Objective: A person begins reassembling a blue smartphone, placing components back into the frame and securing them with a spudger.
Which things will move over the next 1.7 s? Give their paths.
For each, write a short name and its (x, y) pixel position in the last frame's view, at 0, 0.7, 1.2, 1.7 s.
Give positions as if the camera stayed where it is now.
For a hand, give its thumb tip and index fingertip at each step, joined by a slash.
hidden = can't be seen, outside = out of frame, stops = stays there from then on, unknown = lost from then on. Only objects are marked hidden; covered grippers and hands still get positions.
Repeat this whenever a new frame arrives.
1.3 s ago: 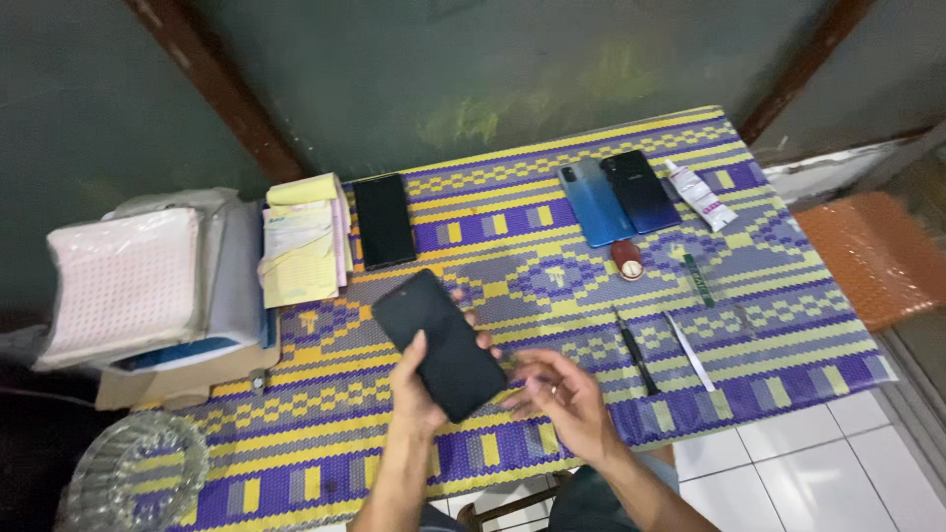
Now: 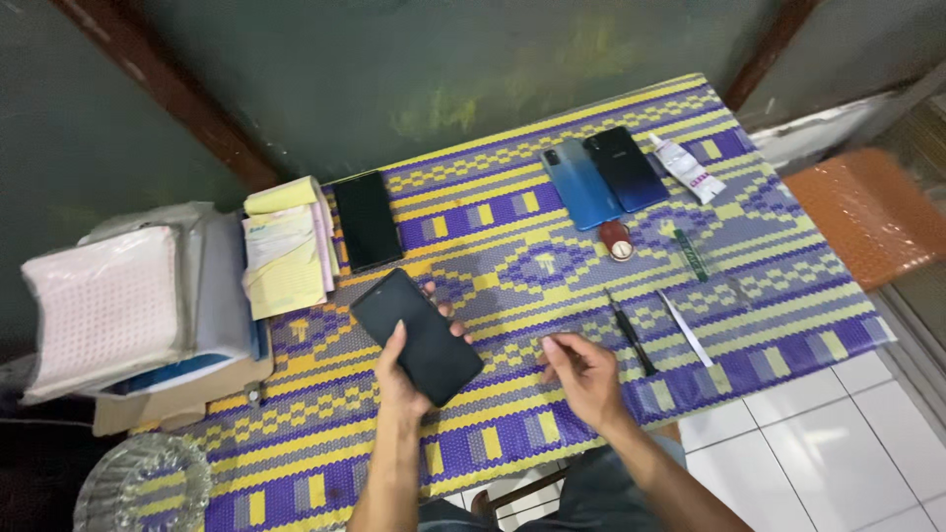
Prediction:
black-screened smartphone: (417, 337) (418, 337) (420, 335) (435, 304)
left hand: (396, 317)/(441, 299) (408, 323)/(432, 291) (410, 324)/(443, 308) (417, 309)/(414, 286)
right hand: (548, 348)/(540, 344) (545, 346)/(537, 349) (539, 349)/(536, 345) (469, 331)/(464, 319)

